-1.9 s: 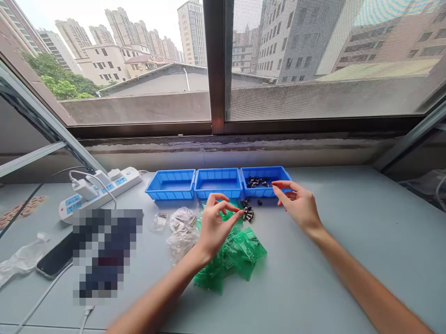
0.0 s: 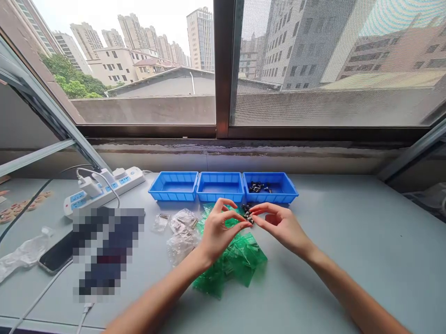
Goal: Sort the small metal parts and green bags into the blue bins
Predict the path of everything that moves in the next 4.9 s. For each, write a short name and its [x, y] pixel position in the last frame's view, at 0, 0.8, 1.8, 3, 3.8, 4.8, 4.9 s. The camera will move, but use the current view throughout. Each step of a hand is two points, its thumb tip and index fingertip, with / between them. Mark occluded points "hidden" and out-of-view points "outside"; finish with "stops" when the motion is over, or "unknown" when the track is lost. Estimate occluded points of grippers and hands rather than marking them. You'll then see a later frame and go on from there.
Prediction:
small black metal part: [250, 214] [253, 212] [250, 216] [273, 189] hidden hidden hidden
left hand: [251, 223]/[247, 226] [250, 224]/[243, 224] [249, 219]/[248, 218] [233, 206]/[240, 212] [234, 208]/[241, 214] [238, 214]/[243, 219] [238, 215]/[243, 219]
right hand: [251, 217]/[248, 214] [253, 213]/[250, 209] [250, 218]/[246, 212] [272, 194]/[270, 185] [253, 221]/[249, 218] [265, 224]/[262, 217] [270, 221]/[265, 219]

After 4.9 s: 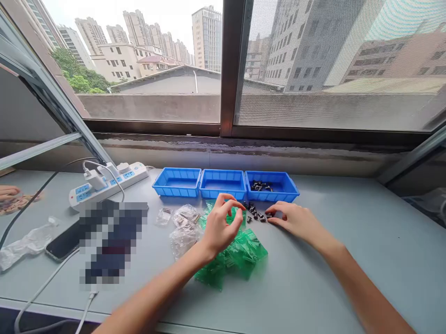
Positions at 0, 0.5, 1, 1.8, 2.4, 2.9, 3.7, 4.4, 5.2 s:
small black metal part: [268, 216] [256, 212] [251, 212] [251, 206] [281, 189] hidden hidden hidden hidden
left hand: [240, 210]/[245, 215] [251, 222]/[253, 217] [251, 215]/[250, 216] [246, 210]/[246, 210] [242, 205]/[234, 210] [242, 204]/[237, 206] [238, 208]/[238, 209] [240, 210]/[233, 209] [243, 219]/[241, 217]
right hand: [270, 218]/[266, 217] [256, 212]/[253, 205] [251, 214]/[248, 208] [256, 206]/[249, 205] [279, 189]/[279, 189] [266, 208]/[263, 203] [259, 216]/[258, 217] [255, 217]/[255, 213] [261, 204]/[257, 197]

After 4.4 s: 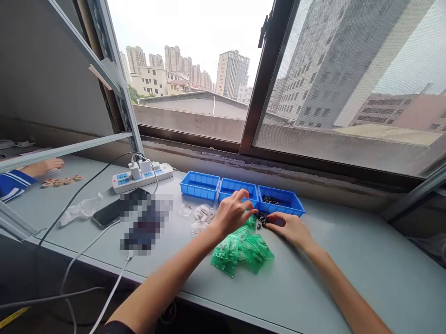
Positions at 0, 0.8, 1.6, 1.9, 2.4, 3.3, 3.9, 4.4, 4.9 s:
small black metal part: hidden [260, 221] [271, 219] [271, 220] [267, 220] [261, 211] [281, 197] [293, 198] hidden
left hand: [256, 210]/[249, 210] [257, 220]/[255, 218] [275, 213]/[268, 226] [271, 220]/[268, 226] [266, 219]/[266, 221] [259, 208]/[255, 210] [251, 203]/[246, 202] [252, 204]/[243, 204] [262, 219]/[258, 214]
right hand: [266, 223]/[265, 221] [274, 209]/[270, 204] [271, 222]/[270, 212] [266, 221]/[267, 212] [264, 220]/[264, 220] [265, 211]/[255, 212] [283, 197]/[278, 199] [293, 198]/[289, 199] [278, 200]/[275, 201]

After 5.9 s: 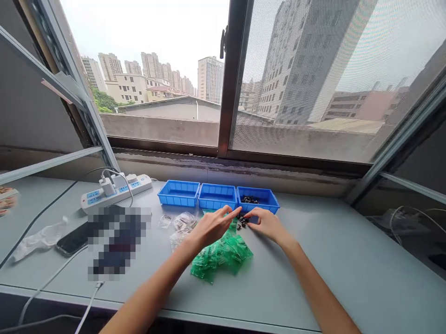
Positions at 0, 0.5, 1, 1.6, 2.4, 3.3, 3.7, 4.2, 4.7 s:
small black metal part: hidden [246, 222] [238, 214] [237, 213] [236, 216] [244, 210] [263, 200] hidden hidden
left hand: [228, 221]/[240, 209] [229, 222]/[234, 215] [231, 222]/[231, 215] [233, 222]/[232, 212] [236, 221]/[232, 219] [234, 223]/[235, 219] [232, 225]/[229, 227] stops
right hand: [250, 223]/[243, 220] [249, 223]/[244, 223] [239, 215]/[237, 213] [236, 215]/[234, 211] [236, 217]/[234, 214] [245, 210]/[241, 211] [261, 199]/[260, 200] [258, 200]/[258, 203] [256, 202]/[256, 203]

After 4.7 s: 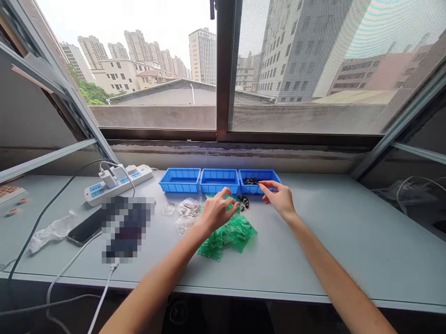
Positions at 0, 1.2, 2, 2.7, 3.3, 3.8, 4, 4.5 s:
small black metal part: hidden [240, 195] [237, 200] [237, 201] [236, 195] [249, 185] stops
left hand: [237, 203]/[232, 207] [236, 205]/[234, 206] [238, 201]/[234, 201] [237, 202]/[233, 204] [235, 199]/[234, 196] [233, 201]/[234, 203] stops
right hand: [258, 183]/[257, 185] [239, 198]/[237, 192] [235, 203]/[235, 195] [235, 205]/[234, 199] [238, 196]/[235, 195] [250, 185]/[245, 187] [254, 182]/[248, 186] [250, 185]/[250, 187]

